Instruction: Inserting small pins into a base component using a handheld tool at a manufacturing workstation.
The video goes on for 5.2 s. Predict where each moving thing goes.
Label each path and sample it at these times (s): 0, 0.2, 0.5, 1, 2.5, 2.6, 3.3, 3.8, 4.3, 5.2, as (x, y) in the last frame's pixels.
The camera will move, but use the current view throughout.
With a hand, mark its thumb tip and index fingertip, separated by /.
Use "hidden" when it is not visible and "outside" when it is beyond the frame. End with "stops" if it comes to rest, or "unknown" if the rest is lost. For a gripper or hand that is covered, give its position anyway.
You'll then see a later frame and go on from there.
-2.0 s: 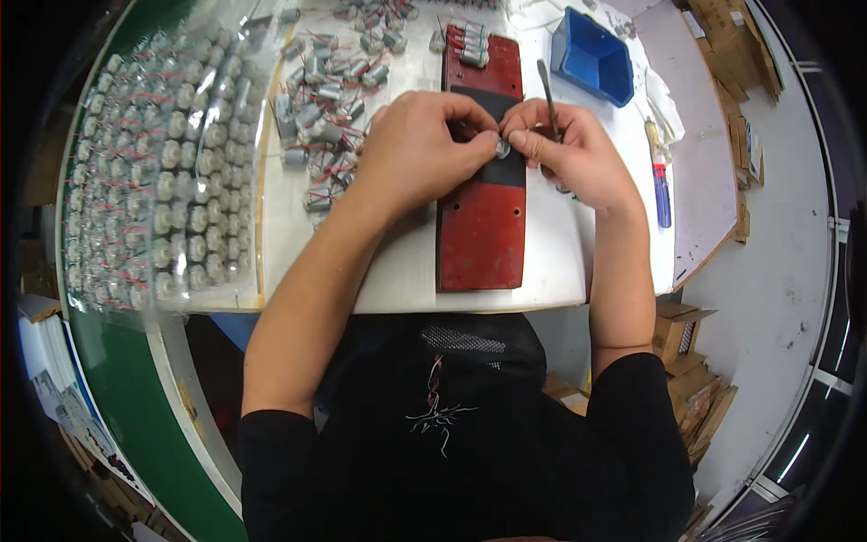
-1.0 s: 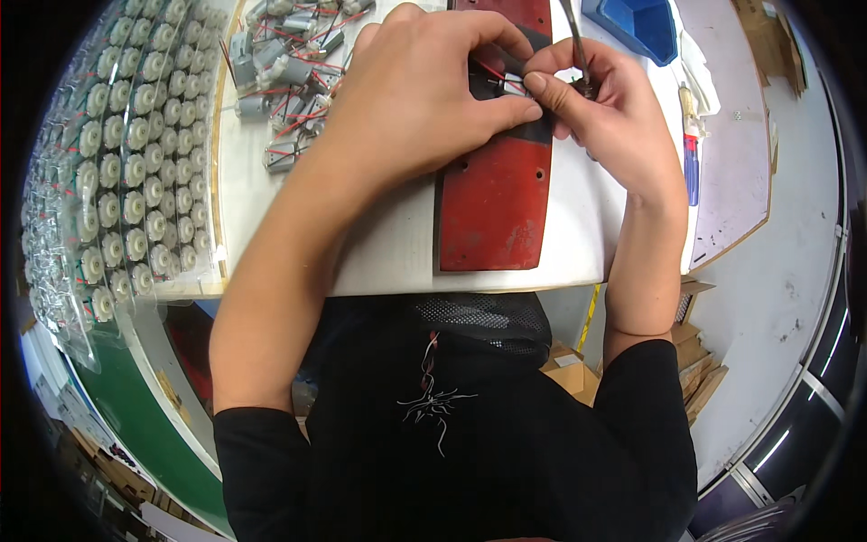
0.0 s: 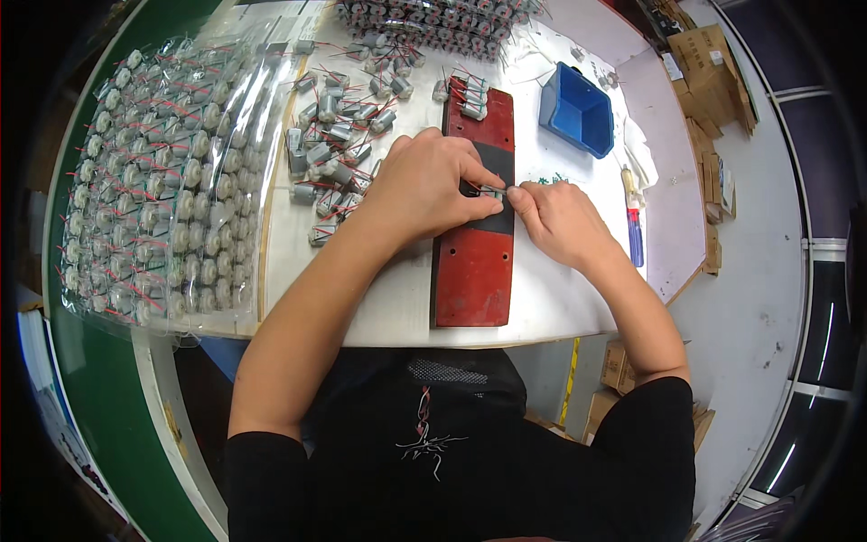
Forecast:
dark-handled flat screwdriver: (509, 191) (508, 191) (506, 191) (502, 188) (562, 163) (561, 164) (561, 159) (565, 157) (539, 174) (556, 159)
small silver motor with wires: (490, 195) (489, 195) (489, 196) (487, 191) (485, 214) (481, 216) (475, 184) (480, 186) stops
left hand: (488, 207)/(490, 186) (492, 208)/(491, 186) (490, 209)/(490, 187) (487, 206)/(486, 182) (475, 219)/(489, 198) (476, 230)/(489, 209) (479, 199)/(470, 176) (483, 195)/(480, 169) (487, 187)/(485, 160) (492, 210)/(489, 174)
right hand: (509, 189)/(529, 213) (506, 187)/(528, 219) (509, 190)/(529, 217) (502, 194)/(532, 220) (552, 179)/(563, 176) (551, 180)/(561, 177) (536, 169)/(538, 167) (531, 169)/(533, 153) (510, 178)/(514, 157) (522, 165)/(524, 146)

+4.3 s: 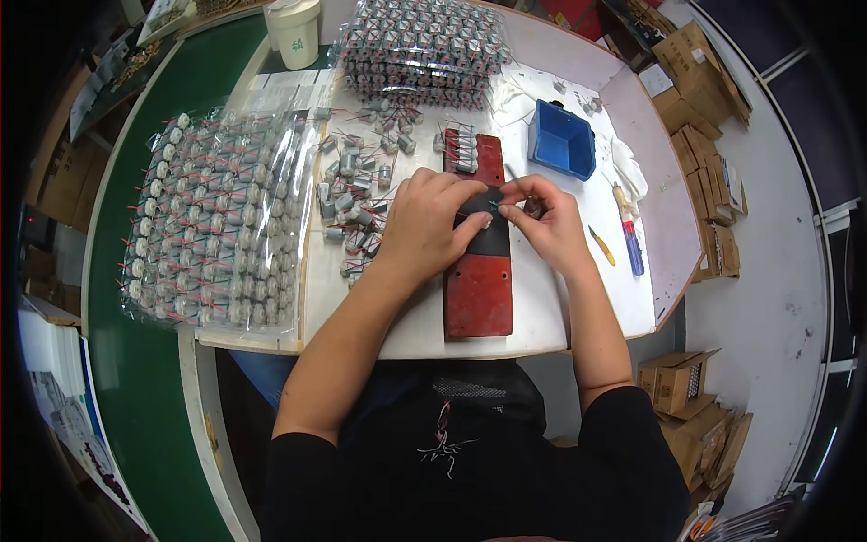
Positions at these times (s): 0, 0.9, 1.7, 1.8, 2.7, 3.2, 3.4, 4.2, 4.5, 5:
dark-handled flat screwdriver: (530, 202) (543, 187) (519, 189) (517, 187) (534, 194) (533, 198) (571, 172) (537, 201) stops
small silver motor with wires: (481, 220) (479, 220) hidden hidden hidden hidden hidden hidden hidden (495, 233)
red board with black pad: (478, 233) (478, 233) (473, 234) (472, 234) (450, 228) (467, 234) (476, 236) (483, 238) stops
left hand: (483, 219)/(479, 196) (490, 237)/(484, 208) (502, 293)/(503, 259) (501, 293)/(501, 259) (482, 280)/(478, 255) (501, 276)/(493, 255) (511, 275)/(506, 255) (496, 234)/(488, 218) (493, 227)/(488, 217) (485, 229)/(477, 223)
right hand: (505, 209)/(506, 190) (514, 197)/(514, 179) (512, 205)/(514, 198) (509, 204)/(512, 198) (522, 214)/(527, 210) (533, 214)/(537, 210) (551, 187)/(551, 188) (501, 208)/(498, 207) (503, 215)/(499, 209) (508, 215)/(509, 215)

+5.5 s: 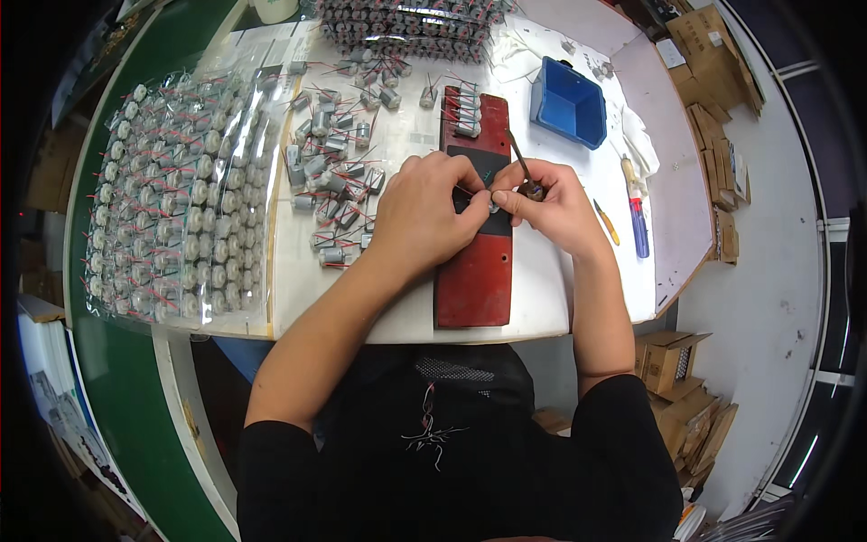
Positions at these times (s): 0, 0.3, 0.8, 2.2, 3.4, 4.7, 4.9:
dark-handled flat screwdriver: (528, 178) (527, 180) (531, 173) (504, 200) (544, 139) (572, 154) (574, 158)
small silver motor with wires: (490, 205) (491, 204) (486, 199) (491, 204) (464, 141) stops
left hand: (481, 198)/(469, 194) (478, 199)/(465, 194) (493, 216)/(487, 189) (494, 210)/(493, 196) (439, 136)/(435, 133) (401, 199)/(408, 182) (464, 216)/(472, 180)
right hand: (493, 198)/(500, 195) (492, 197)/(499, 194) (492, 198)/(508, 193) (507, 196)/(529, 219) (502, 145)/(508, 131) (533, 153)/(526, 146) (533, 155)/(528, 150)

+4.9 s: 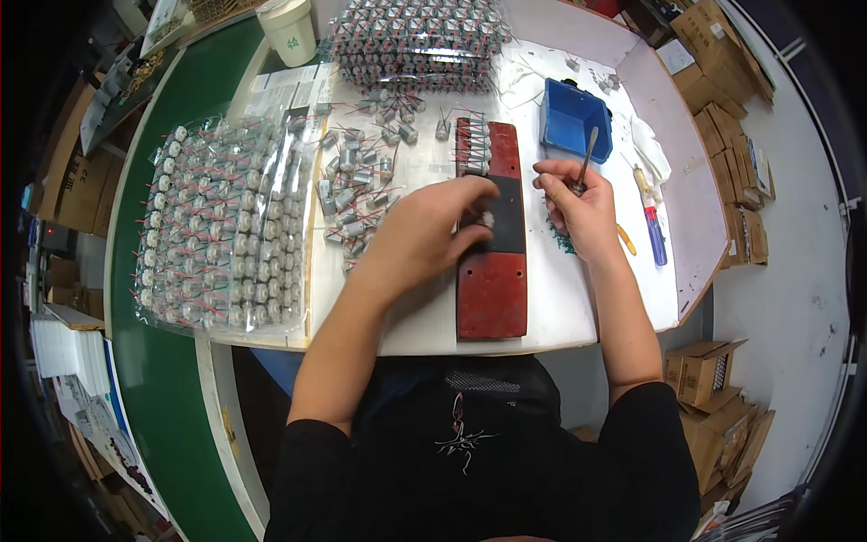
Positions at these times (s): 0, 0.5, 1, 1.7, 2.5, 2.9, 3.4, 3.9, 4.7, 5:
dark-handled flat screwdriver: (581, 173) (552, 186) (534, 194) (533, 195) (533, 197) (535, 198) (530, 190) (529, 192) (517, 215) (514, 214)
left hand: (480, 236)/(484, 203) (486, 241)/(489, 206) (485, 234)/(479, 216) (487, 232)/(483, 213) (488, 230)/(482, 212) (488, 231)/(483, 213) (488, 230)/(482, 212) (500, 228)/(491, 207) (501, 235)/(499, 213) (501, 232)/(499, 211)
right hand: (542, 175)/(538, 171) (516, 197)/(515, 195) (498, 215)/(504, 212) (500, 216)/(504, 213) (499, 215)/(501, 209) (502, 213)/(505, 209) (505, 215)/(513, 211) (500, 218)/(508, 212) (517, 212)/(542, 224) (514, 210)/(541, 230)

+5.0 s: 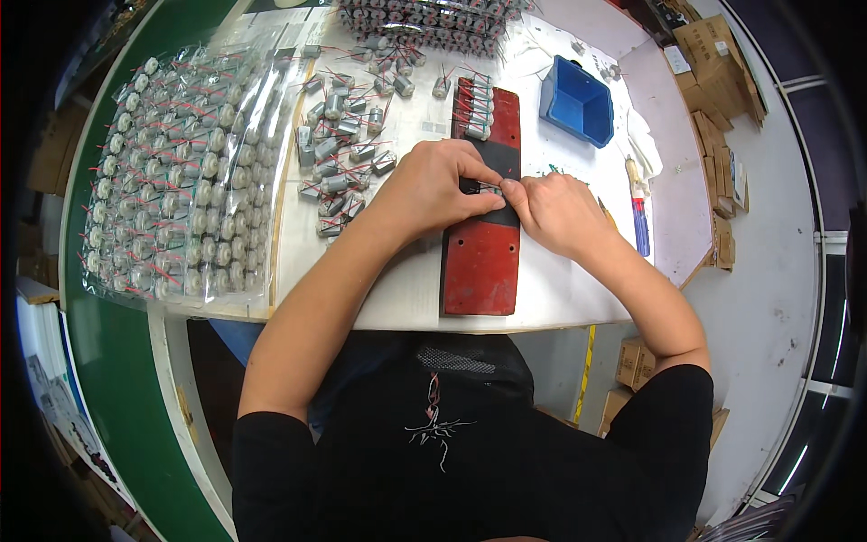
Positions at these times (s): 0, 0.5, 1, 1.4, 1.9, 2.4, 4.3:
dark-handled flat screwdriver: (504, 187) (507, 189) (551, 173) (533, 110) (556, 84) (562, 158) (531, 167)
small silver motor with wires: (489, 191) (490, 191) (492, 192) (517, 119) (506, 91) stops
left hand: (494, 204)/(492, 182) (492, 203)/(494, 184) (478, 192)/(484, 160) (391, 163)/(394, 155) (391, 170)/(404, 164) (418, 175)/(436, 157) (485, 201)/(470, 186)
right hand: (507, 183)/(530, 206) (507, 189)/(536, 219) (514, 190)/(527, 199) (512, 135)/(515, 113) (535, 94)/(542, 81) (551, 176)/(558, 172) (497, 182)/(496, 182)

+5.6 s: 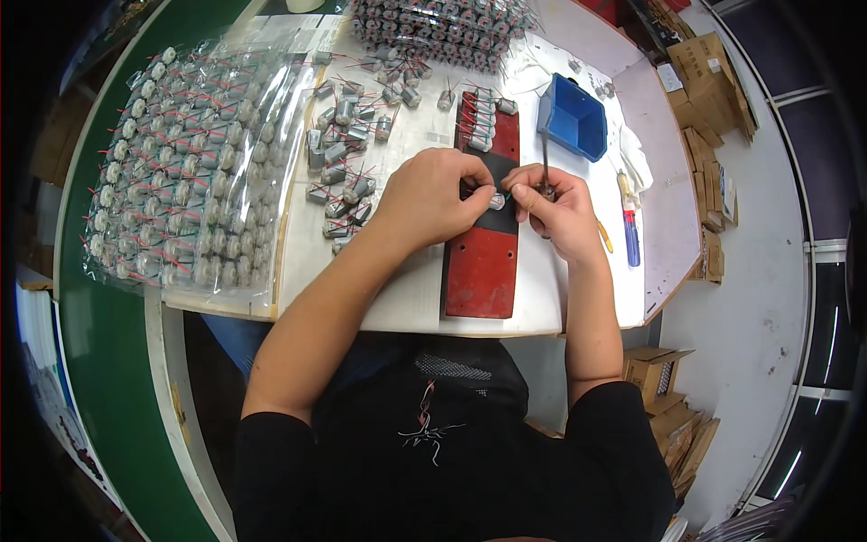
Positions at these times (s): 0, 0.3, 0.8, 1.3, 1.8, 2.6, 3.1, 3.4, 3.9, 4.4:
dark-handled flat screwdriver: (546, 178) (536, 181) (532, 181) (533, 180) (535, 181) (527, 177) (525, 180) (534, 180) (541, 192) (513, 203)
left hand: (485, 193)/(480, 186) (486, 192)/(479, 186) (485, 191)/(478, 185) (487, 191)/(480, 185) (489, 191)/(480, 184) (487, 191)/(480, 184) (492, 211)/(485, 186) (496, 211)/(496, 185) stops
right hand: (513, 185)/(512, 184) (501, 193)/(503, 192) (499, 192)/(501, 190) (502, 192)/(502, 190) (501, 193)/(503, 192) (498, 194)/(503, 192) (495, 195)/(505, 195) (497, 193)/(508, 196) (539, 197)/(551, 215) (513, 202)/(532, 221)

